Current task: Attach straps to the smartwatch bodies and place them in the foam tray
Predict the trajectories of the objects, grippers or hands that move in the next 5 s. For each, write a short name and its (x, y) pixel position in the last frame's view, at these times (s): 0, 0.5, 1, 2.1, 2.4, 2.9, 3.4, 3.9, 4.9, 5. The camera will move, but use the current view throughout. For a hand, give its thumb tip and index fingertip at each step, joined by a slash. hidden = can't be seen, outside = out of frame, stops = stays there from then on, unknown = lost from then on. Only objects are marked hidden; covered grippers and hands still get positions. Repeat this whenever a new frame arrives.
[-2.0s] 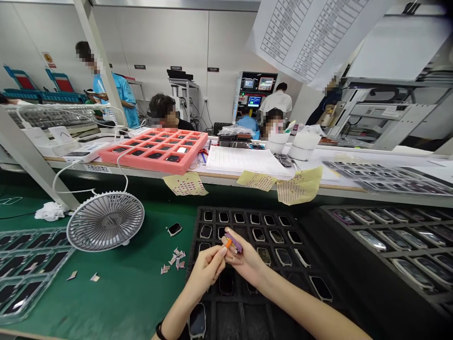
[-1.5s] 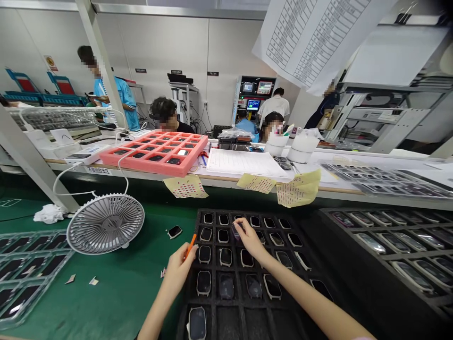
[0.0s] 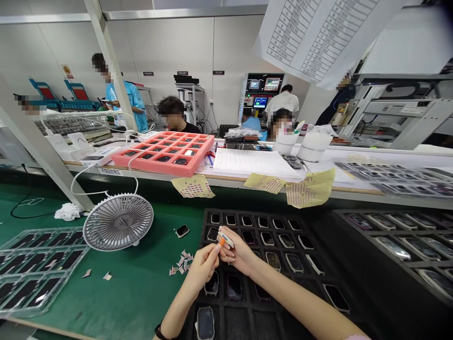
orange stick tool: (221, 244) (222, 245) (225, 246) (225, 250) (226, 254) (213, 244) (163, 249) (174, 257) (210, 240) (211, 240)
silver smartwatch body: (226, 239) (228, 241) (230, 242) (230, 248) (229, 252) (220, 246) (240, 222) (231, 233) hidden hidden
left hand: (222, 245)/(222, 258) (222, 248)/(227, 255) (224, 250)/(230, 258) (224, 252)/(230, 262) (224, 255)/(229, 268) (219, 242)/(220, 252) (172, 243)/(176, 256) (179, 254)/(177, 265) (210, 240)/(212, 253) (211, 241)/(213, 254)
right hand: (220, 228)/(223, 236) (222, 230)/(224, 233) (223, 231)/(228, 239) (224, 234)/(228, 244) (224, 238)/(228, 248) (221, 235)/(220, 232) (239, 218)/(236, 219) (227, 230)/(227, 233) (209, 225)/(208, 228) (209, 225)/(209, 228)

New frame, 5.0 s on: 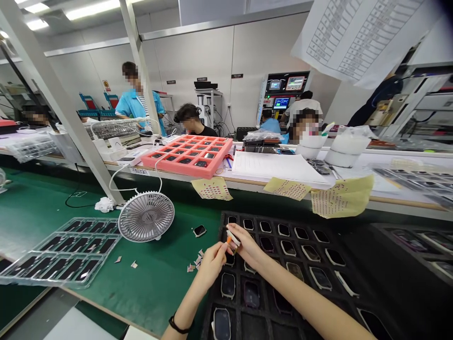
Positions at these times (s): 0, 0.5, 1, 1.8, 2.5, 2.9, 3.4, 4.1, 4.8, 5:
orange stick tool: (229, 241) (230, 242) (223, 235) (199, 240) (191, 256) (217, 257) (228, 255) (228, 258) (194, 253) (192, 262)
silver smartwatch body: (230, 258) (230, 258) (230, 258) (230, 258) (227, 256) (228, 247) (232, 250) (234, 255) (237, 241) (231, 251)
left hand: (229, 241)/(231, 255) (232, 242)/(233, 254) (228, 236)/(228, 250) (207, 241)/(199, 252) (199, 253)/(192, 265) (219, 257)/(221, 268) (229, 255)/(228, 269) (228, 258)/(236, 271) (206, 253)/(197, 266) (202, 259)/(193, 272)
right hand: (227, 226)/(227, 229) (230, 227)/(231, 230) (228, 226)/(228, 228) (226, 230)/(225, 234) (227, 255)/(231, 258) (225, 241)/(224, 240) (228, 238)/(227, 244) (229, 242)/(231, 249) (236, 236)/(234, 235) (228, 247)/(229, 245)

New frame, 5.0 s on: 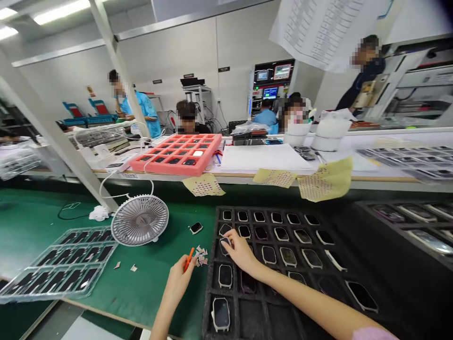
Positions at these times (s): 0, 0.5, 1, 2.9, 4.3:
orange stick tool: (188, 259) (202, 249) (234, 253) (191, 263) (260, 254)
left hand: (198, 255)/(190, 269) (203, 251)/(205, 256) (234, 253)/(235, 268) (194, 262)/(193, 274) (259, 255)/(259, 270)
right hand: (223, 241)/(223, 239) (245, 247)/(246, 249) (238, 234)/(240, 240) (247, 253)/(243, 248) (264, 236)/(261, 240)

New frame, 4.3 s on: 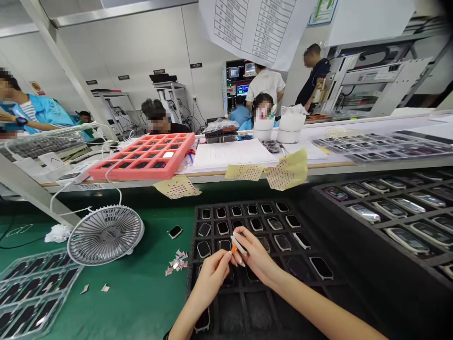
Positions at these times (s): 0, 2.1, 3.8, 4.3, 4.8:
orange stick tool: (233, 250) (195, 261) (212, 261) (180, 254) (233, 266)
left hand: (231, 251)/(234, 266) (199, 257)/(202, 269) (216, 264)/(217, 272) (188, 255)/(186, 258) (239, 263)/(240, 269)
right hand: (235, 232)/(234, 237) (254, 247)/(263, 243) unknown

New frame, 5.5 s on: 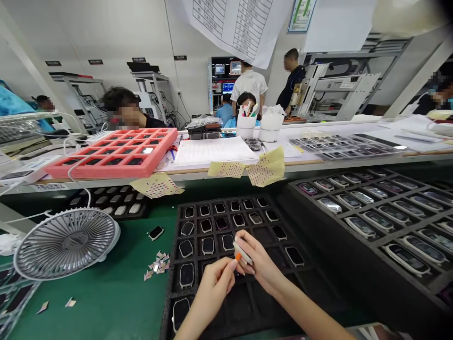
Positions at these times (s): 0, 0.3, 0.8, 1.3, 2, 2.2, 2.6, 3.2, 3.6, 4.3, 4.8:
orange stick tool: (237, 258) (238, 261) (215, 258) (155, 268) (249, 259) (252, 257) (249, 256) (239, 256) (158, 260) (122, 281) (122, 281)
silver smartwatch body: (243, 253) (242, 256) (237, 249) (261, 234) hidden hidden hidden (264, 237) stops
silver smartwatch body: (279, 232) (279, 232) (279, 232) (272, 236) (263, 241) (258, 251) (257, 251) (250, 258) (282, 231) stops
left hand: (238, 259)/(243, 279) (238, 263)/(243, 282) (221, 256)/(217, 271) (164, 263)/(161, 273) (248, 262)/(252, 267) (251, 258)/(254, 274) (250, 258)/(251, 277) (249, 258)/(246, 272) (169, 255)/(161, 273) (165, 270)/(169, 255) (164, 266)/(171, 253)
right hand: (235, 238)/(236, 244) (234, 243)/(232, 244) (238, 237)/(237, 236) (265, 228)/(262, 227) (266, 232)/(257, 228) (254, 238)/(250, 239) (252, 238)/(251, 241) (245, 243)/(243, 243) (276, 224)/(277, 224) (265, 273)/(257, 260) (245, 333)/(229, 331)

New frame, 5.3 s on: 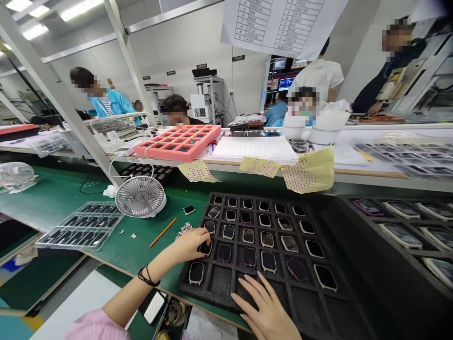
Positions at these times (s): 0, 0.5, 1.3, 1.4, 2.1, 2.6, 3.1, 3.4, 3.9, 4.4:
stack of silver and purple smartwatch bodies: (205, 246) (216, 244) (248, 253) (250, 256) (273, 261) (277, 264) (239, 267) (238, 262) (237, 262) (231, 266)
small pink-white tab: hidden hidden hidden hidden hidden hidden hidden hidden (176, 236) (217, 264)
left hand: (203, 254)/(208, 246) (213, 254)/(222, 240) (246, 262)/(258, 252) (246, 263)/(259, 254) (267, 265)/(278, 255) (269, 267)/(281, 257) (222, 265)/(224, 240) (183, 238)/(185, 236) (182, 236)/(184, 238) (217, 265)/(217, 265)
right hand: (246, 307)/(233, 295) (248, 309)/(236, 296) (270, 317)/(258, 300) (273, 316)/(260, 301) (285, 322)/(272, 304) (297, 284)/(296, 264) (242, 256)/(236, 247) (245, 249)/(234, 244) (242, 250)/(232, 245) (238, 255)/(225, 246)

